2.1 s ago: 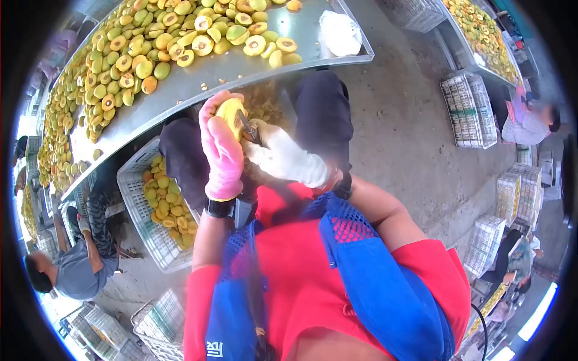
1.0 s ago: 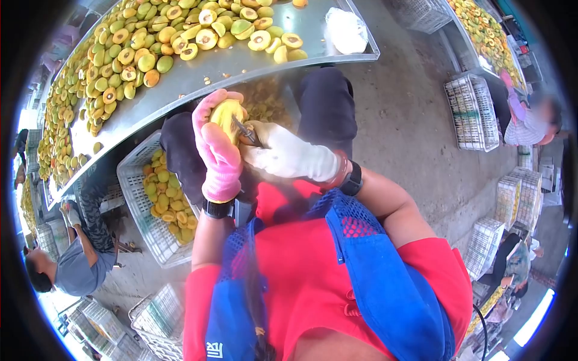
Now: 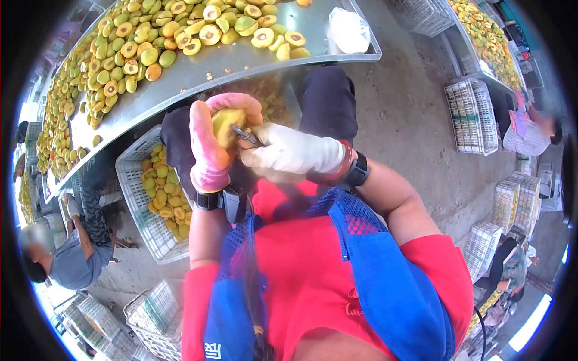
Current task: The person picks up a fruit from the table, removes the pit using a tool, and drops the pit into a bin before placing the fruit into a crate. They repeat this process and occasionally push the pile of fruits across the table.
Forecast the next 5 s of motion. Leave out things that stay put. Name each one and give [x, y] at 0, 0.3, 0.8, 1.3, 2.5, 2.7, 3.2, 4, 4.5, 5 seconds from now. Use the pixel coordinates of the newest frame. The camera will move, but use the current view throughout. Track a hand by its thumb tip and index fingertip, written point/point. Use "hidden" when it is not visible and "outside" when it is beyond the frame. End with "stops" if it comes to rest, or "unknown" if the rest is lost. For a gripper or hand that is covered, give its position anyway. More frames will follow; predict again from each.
metal pitting tool: [247, 136] [249, 128] [249, 144] [255, 151] hidden hidden [268, 128] [288, 115] [259, 106] [261, 91]
yellow-green fruit half: [228, 125] [235, 115] [240, 121] [254, 135] [237, 134] [218, 121] hidden hidden hidden hidden
yellow-green fruit half: [263, 38] [263, 38] [263, 38] [263, 38] [263, 38] [263, 38] [263, 38] [238, 57] [217, 76] [222, 98]
left hand: [192, 107]/[250, 102] [189, 100]/[241, 89] [203, 101]/[252, 111] [244, 113]/[261, 123] [242, 136]/[240, 130] [223, 119]/[222, 112] [224, 105]/[225, 109] [261, 51]/[257, 40] [202, 65]/[220, 71] [222, 99]/[219, 81]
right hand: [243, 162]/[245, 163] [243, 147]/[246, 149] [246, 160]/[247, 165] [254, 174]/[257, 172] [252, 161]/[253, 152] [259, 167]/[260, 161] [274, 141]/[280, 138] [288, 134]/[289, 127] [255, 126]/[261, 121] [242, 107]/[256, 92]

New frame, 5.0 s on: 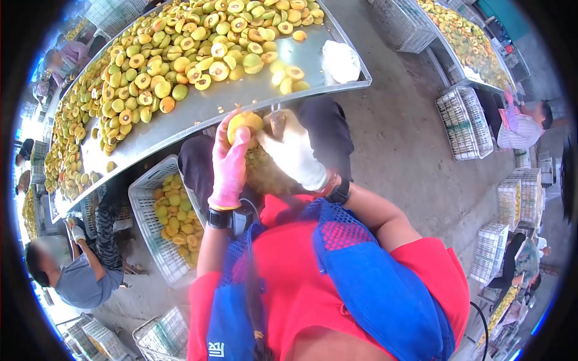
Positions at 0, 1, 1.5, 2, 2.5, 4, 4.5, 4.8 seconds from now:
metal pitting tool: [275, 122] [270, 116] [274, 123] [263, 147] [263, 150] [268, 164] [264, 162] [264, 166]
yellow-green fruit half: [245, 127] [251, 135] [252, 137] [247, 136] [254, 132] [266, 148] [183, 165] hidden
left hand: [245, 128]/[239, 114] [235, 127]/[250, 119] [234, 129]/[246, 119] [224, 129]/[245, 118] [241, 130]/[249, 116] [258, 141]/[272, 132] [169, 155]/[178, 150] [153, 181]/[139, 179]
right hand: [260, 135]/[271, 123] [260, 136]/[267, 124] [263, 141]/[269, 130] [258, 161]/[259, 159] [256, 164]/[252, 159] [269, 181]/[276, 184] [265, 178]/[268, 178] [268, 181]/[269, 180]

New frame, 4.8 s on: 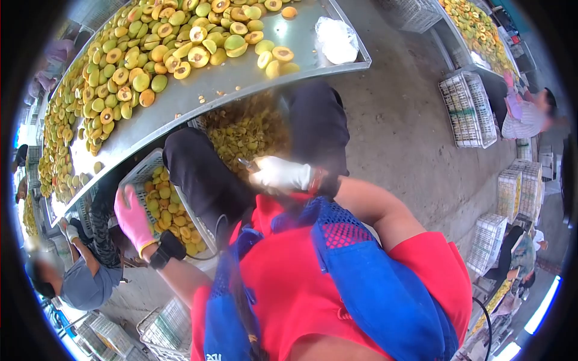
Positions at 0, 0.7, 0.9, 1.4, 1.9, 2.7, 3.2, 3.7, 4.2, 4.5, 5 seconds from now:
metal pitting tool: [247, 164] [289, 122] [282, 121] [266, 131] [260, 127] [250, 153] [246, 163] [244, 167] [235, 176] [237, 171] [317, 111]
yellow-green fruit half: [265, 60] [243, 69] [238, 71] [227, 77] [228, 110] [238, 139] [238, 148] [237, 149] [230, 151] [152, 190] hidden
yellow-green fruit half: [289, 69] [262, 76] [256, 78] [242, 83] stops
green fruit half: [265, 47] [264, 44] [252, 49] [247, 57] stops
left hand: [132, 188]/[120, 186] [299, 63]/[293, 56] [266, 70]/[262, 61] [238, 81]/[223, 65] [240, 103]/[235, 86] [207, 127]/[242, 121] [206, 132]/[241, 129] [216, 135]/[240, 135] [195, 129]/[234, 134] [127, 187]/[145, 176] [157, 139]/[146, 132]
right hand: [252, 181]/[253, 178] [286, 137]/[290, 141] [280, 138]/[282, 136] [261, 149]/[266, 143] [258, 148]/[264, 128] [251, 171]/[250, 159] [244, 183]/[249, 182] [241, 187]/[249, 185] [237, 199]/[247, 201] [243, 182]/[247, 175] [318, 137]/[317, 121]

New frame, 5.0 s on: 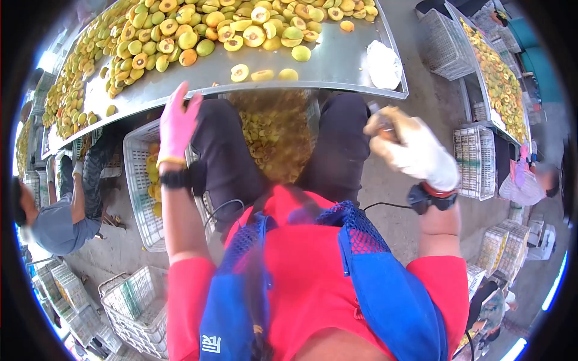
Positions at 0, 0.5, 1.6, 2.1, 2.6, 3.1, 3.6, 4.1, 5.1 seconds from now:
metal pitting tool: [381, 122] [365, 125] [295, 132] [298, 136] [292, 144] [288, 145] [285, 145] [292, 142] [288, 138]
yellow-green fruit half: [239, 73] [244, 72] [281, 117] [288, 116] [291, 121] [292, 126] hidden hidden hidden
yellow-green fruit half: [263, 76] [263, 76] [263, 76] [263, 76] [263, 76] [263, 76] [263, 76] [269, 74] [271, 101]
left hand: [198, 97]/[187, 87] [244, 73]/[238, 61] [269, 98]/[282, 92] [282, 109]/[291, 97] [289, 119]/[294, 103] [277, 114]/[296, 107] [155, 158]/[143, 159] [271, 69]/[249, 74] [274, 100]/[262, 73]
right hand: [377, 143]/[376, 129] [346, 145]/[344, 141] [287, 145]/[291, 136] [288, 150]/[286, 149] [283, 156]/[285, 155] [288, 170]/[295, 174] [279, 157]/[285, 167] [286, 157]/[290, 158] [281, 151]/[287, 152]

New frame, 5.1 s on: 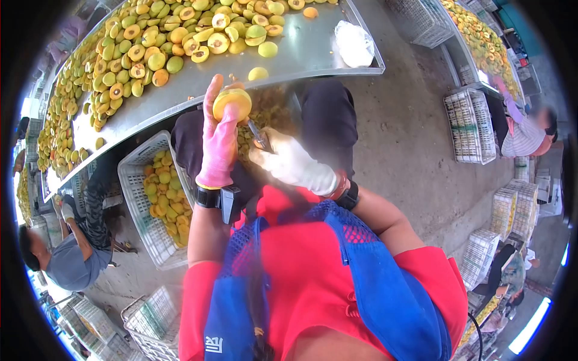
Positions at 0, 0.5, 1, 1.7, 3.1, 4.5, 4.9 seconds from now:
metal pitting tool: [258, 137] [266, 132] [271, 130] [264, 137] [259, 142] [258, 149] [259, 158]
yellow-green fruit half: [232, 105] [248, 115] [255, 115] [253, 123] [248, 125] [249, 131] [257, 141]
left hand: [233, 104]/[220, 80] [224, 102]/[237, 92] [238, 120]/[249, 89] [239, 102]/[259, 94] [224, 117]/[251, 104] [212, 116]/[262, 121] [237, 115]/[265, 136]
right hand: [253, 152]/[260, 151] [256, 146]/[260, 143] [258, 140]/[261, 141] [256, 146]/[264, 144] [250, 149]/[256, 147] [254, 163]/[258, 161] [260, 179]/[266, 180]

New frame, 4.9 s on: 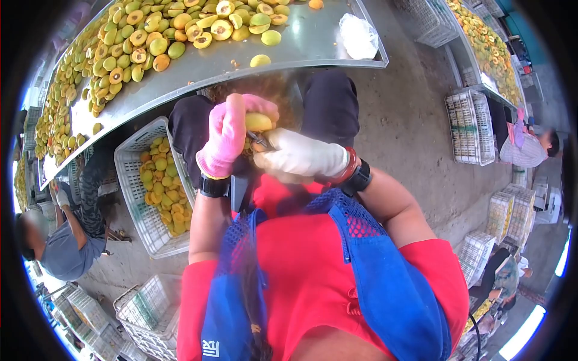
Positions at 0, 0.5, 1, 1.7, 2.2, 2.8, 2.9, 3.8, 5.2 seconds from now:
metal pitting tool: [258, 141] [243, 151] [255, 126] [281, 109] [269, 109] [270, 117] [270, 118] [264, 125] [258, 136]
yellow-green fruit half: [257, 122] [212, 122] hidden hidden hidden hidden hidden hidden hidden
yellow-green fruit half: [260, 61] [260, 61] [260, 61] [260, 49] [247, 85] [250, 103] [249, 105] [254, 106] [256, 115]
left hand: [238, 95]/[265, 118] [183, 105]/[213, 109] [185, 100]/[175, 94] [257, 38]/[266, 37] [226, 69]/[252, 64] [241, 91]/[255, 80] [239, 95]/[256, 80] [244, 100]/[258, 90] [247, 104]/[263, 103]
right hand: [258, 162]/[264, 163] [245, 173]/[253, 170] [252, 144]/[262, 147] [274, 127]/[279, 126] [260, 125]/[266, 127] [261, 132]/[266, 140] [261, 133]/[266, 144] [258, 146]/[262, 149] [252, 156]/[256, 155]

